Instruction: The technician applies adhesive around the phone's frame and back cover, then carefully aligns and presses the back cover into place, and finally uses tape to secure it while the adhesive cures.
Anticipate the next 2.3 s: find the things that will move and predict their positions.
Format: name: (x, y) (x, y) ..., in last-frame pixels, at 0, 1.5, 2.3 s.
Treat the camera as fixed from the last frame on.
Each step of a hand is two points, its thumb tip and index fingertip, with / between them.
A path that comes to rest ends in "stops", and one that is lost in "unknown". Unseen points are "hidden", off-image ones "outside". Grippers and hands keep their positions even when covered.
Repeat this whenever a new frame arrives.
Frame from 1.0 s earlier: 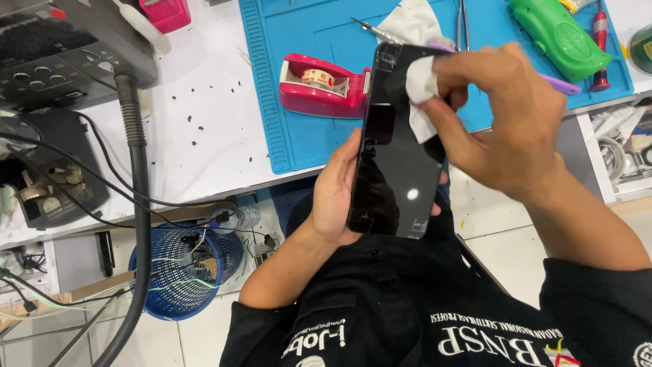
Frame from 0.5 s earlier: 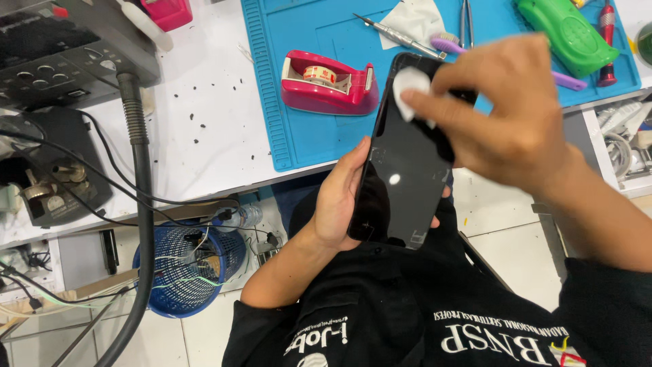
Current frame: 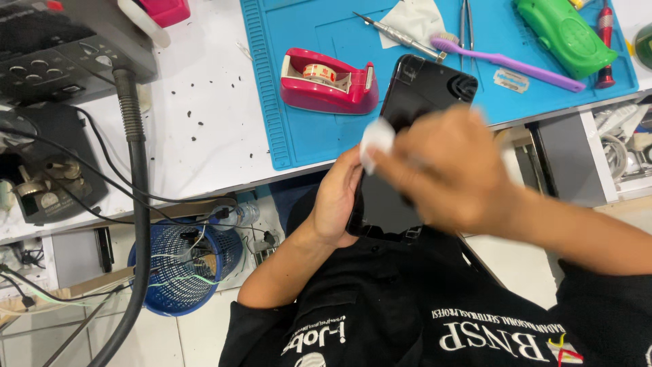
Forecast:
black smartphone with tape strips: (410, 143) (365, 114) (357, 159)
left hand: (368, 136)/(412, 146) (315, 112)/(391, 89) (312, 159)/(367, 179)

